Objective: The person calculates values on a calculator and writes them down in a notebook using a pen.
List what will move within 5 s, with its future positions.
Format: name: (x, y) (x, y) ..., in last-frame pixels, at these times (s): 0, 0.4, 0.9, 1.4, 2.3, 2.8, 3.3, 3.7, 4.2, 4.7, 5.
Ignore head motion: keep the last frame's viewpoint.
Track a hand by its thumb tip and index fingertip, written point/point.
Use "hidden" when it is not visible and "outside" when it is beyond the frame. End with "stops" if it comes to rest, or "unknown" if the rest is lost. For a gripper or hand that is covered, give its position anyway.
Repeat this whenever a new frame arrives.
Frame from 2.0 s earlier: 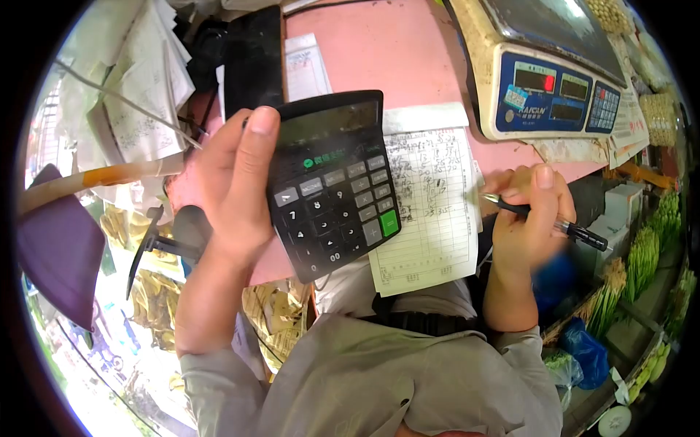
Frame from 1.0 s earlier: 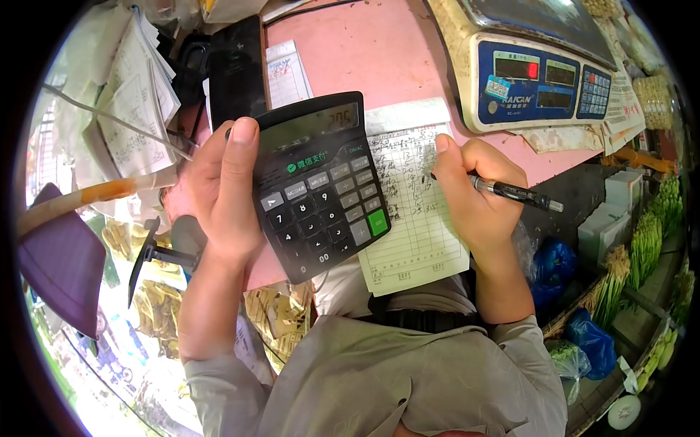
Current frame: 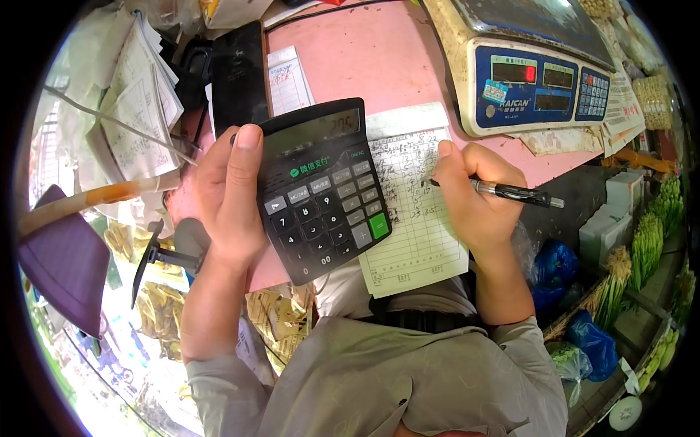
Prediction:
black ballpoint pen: (500, 191) (502, 188) (500, 191) (505, 184) (516, 206) (522, 219) (453, 294) (363, 309) (382, 306) (411, 293) (517, 258)
left hand: (248, 125)/(262, 172) (248, 126)/(265, 172) (248, 124)/(271, 166) (249, 126)/(270, 169) (244, 124)/(274, 159) (246, 126)/(274, 162) (244, 129)/(266, 165) (244, 137)/(271, 164) (240, 138)/(278, 150) (238, 137)/(262, 166) (240, 133)/(261, 167)

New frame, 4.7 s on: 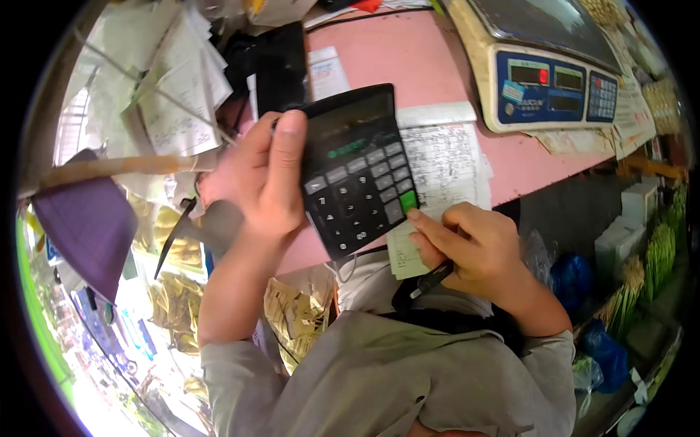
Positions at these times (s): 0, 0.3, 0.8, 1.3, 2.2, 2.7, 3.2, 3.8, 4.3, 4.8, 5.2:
black desktop calculator: (353, 172) (356, 168) (361, 163) (361, 163) (351, 151) (357, 166) (359, 167) (360, 166) (358, 165) stops
black ballpoint pen: (440, 273) (538, 228) (537, 181) (533, 181) (542, 193) (439, 289) (411, 295) (419, 313) (388, 272) (458, 272) (479, 252)
left hand: (293, 112)/(309, 144) (294, 110)/(307, 146) (295, 107)/(321, 133) (294, 107)/(323, 127) (277, 95)/(318, 103) (298, 106)/(313, 142) (303, 110)/(318, 144) (296, 109)/(325, 134) (301, 113)/(319, 141) (299, 113)/(305, 146) (292, 107)/(319, 131)
right hand: (425, 237)/(420, 213) (534, 220)/(514, 188) (479, 142)/(493, 172) (478, 146)/(496, 175) (504, 146)/(497, 177) (392, 285)/(380, 256) (378, 263)/(362, 243) (384, 275)/(377, 248) (362, 256)/(349, 223) (423, 232)/(422, 205) (443, 210)/(443, 183)

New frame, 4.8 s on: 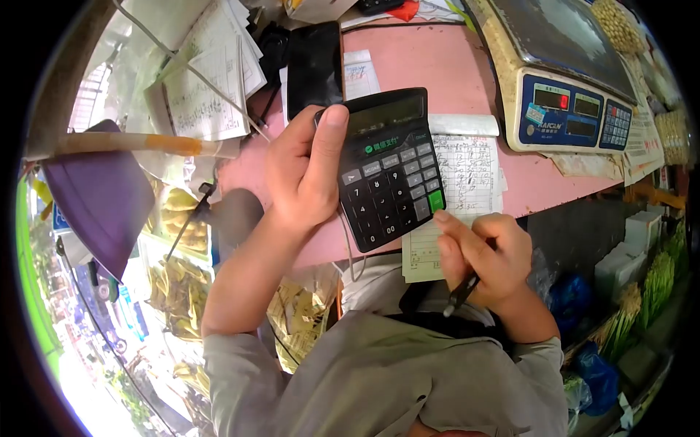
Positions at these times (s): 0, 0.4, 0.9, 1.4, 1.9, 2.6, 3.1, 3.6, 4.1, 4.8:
black desktop calculator: (386, 169) (387, 165) (390, 163) (393, 160) (387, 163) (375, 151) (372, 133) (373, 131) (375, 133) (386, 142)
black ballpoint pen: (471, 280) (493, 262) (546, 214) (543, 206) (544, 203) (544, 195) (536, 193) stops
left hand: (338, 112)/(337, 145) (332, 106)/(353, 131) (333, 102)/(357, 130) (333, 99)/(358, 125) (330, 105)/(355, 114) (318, 87)/(352, 102) (306, 84)/(341, 90) (307, 82)/(345, 89) (313, 86)/(340, 94) (325, 86)/(357, 98)
right hand: (441, 239)/(444, 213) (462, 220)/(467, 195) (553, 200)/(535, 186) (498, 164)/(509, 192) (503, 165)/(512, 196) (520, 151)/(513, 170) (484, 155)/(495, 187) (478, 159)/(494, 188) unknown

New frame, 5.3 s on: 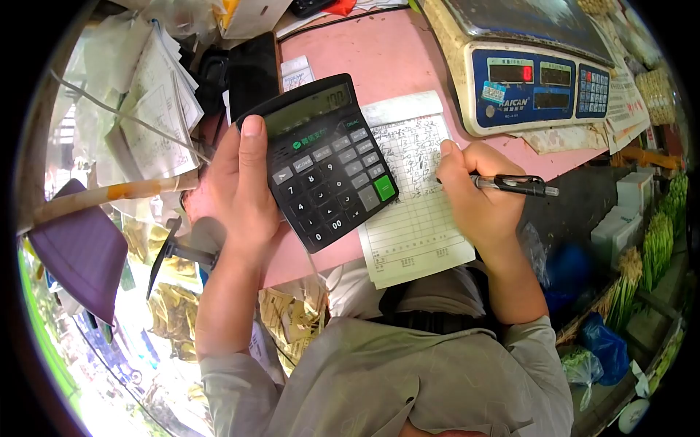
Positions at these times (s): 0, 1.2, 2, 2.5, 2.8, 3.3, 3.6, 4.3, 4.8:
black ballpoint pen: (499, 184) (392, 248) (383, 264) (439, 250) (502, 260) (517, 190) (502, 192) (512, 187) (509, 190)
left hand: (250, 113)/(297, 115) (258, 126)/(278, 152) (258, 124)/(288, 140) (256, 127)/(287, 127) (256, 127)/(292, 119) (257, 122)/(297, 119) (257, 123)/(295, 122) (247, 120)/(285, 116) (232, 112)/(274, 110)
right hand: (441, 153)/(462, 183) (367, 206)/(355, 178) (352, 246)/(341, 215) (411, 214)/(405, 186) (455, 205)/(450, 177) (452, 152)/(471, 185) (445, 155)/(465, 182) (457, 151)/(473, 183) (458, 152)/(473, 183)

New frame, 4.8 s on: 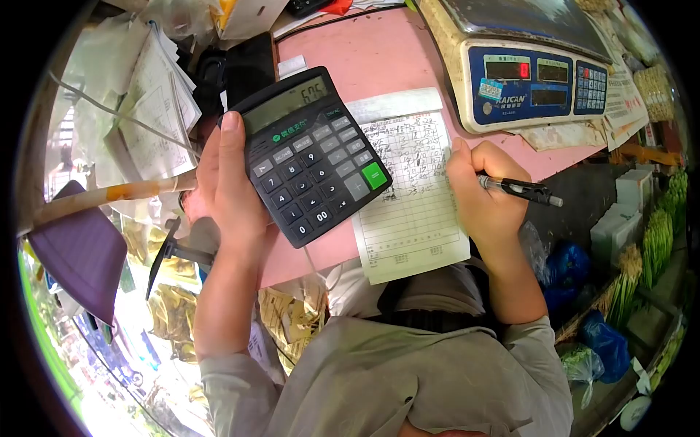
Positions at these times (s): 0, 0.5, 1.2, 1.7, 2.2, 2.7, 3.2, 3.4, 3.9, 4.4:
black desktop calculator: (310, 156) (316, 163) (317, 164) (317, 164) (315, 166) (316, 169) (319, 166) (318, 166) (317, 167) (318, 162)
black ballpoint pen: (506, 187) (502, 184) (493, 188) (494, 188) (385, 292) (387, 242) (384, 318) (401, 308) (403, 290) (385, 271)
left hand: (229, 112)/(271, 110) (245, 116)/(287, 113) (248, 120)/(290, 117) (247, 124)/(285, 118) (248, 128)/(287, 124) (252, 126)/(274, 152) (249, 127)/(290, 120) (251, 128)/(290, 123) (255, 127)/(272, 160) (252, 122)/(270, 153)
right hand: (455, 149)/(470, 180) (432, 149)/(453, 178) (432, 157)/(455, 185) (437, 156)/(457, 185) (347, 260)/(341, 228) (362, 211)/(354, 179) (343, 279)/(337, 257) (360, 264)/(361, 243) (371, 241)/(355, 224) (355, 237)/(338, 208)

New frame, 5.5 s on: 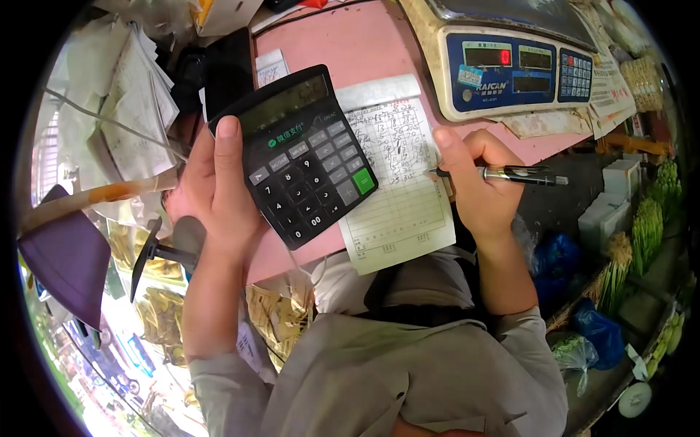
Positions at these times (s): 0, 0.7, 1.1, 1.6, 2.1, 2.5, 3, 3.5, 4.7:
black ballpoint pen: (502, 174) (492, 174) (491, 176) (493, 173) (498, 178) (413, 282) (380, 249) (445, 210) (402, 242)
left hand: (228, 123)/(261, 113) (229, 120)/(263, 111) (222, 118)/(261, 113) (227, 120)/(264, 110) (226, 124)/(261, 117) (229, 121)/(248, 150) (227, 120)/(249, 147) (228, 118)/(260, 128) (228, 121)/(254, 129)
right hand: (444, 138)/(453, 172) (433, 137)/(454, 168) (438, 136)/(456, 170) (440, 140)/(456, 171) (451, 137)/(458, 171) (366, 233)/(360, 212) (352, 211)/(329, 175) (421, 179)/(426, 173) (378, 212)/(369, 187)

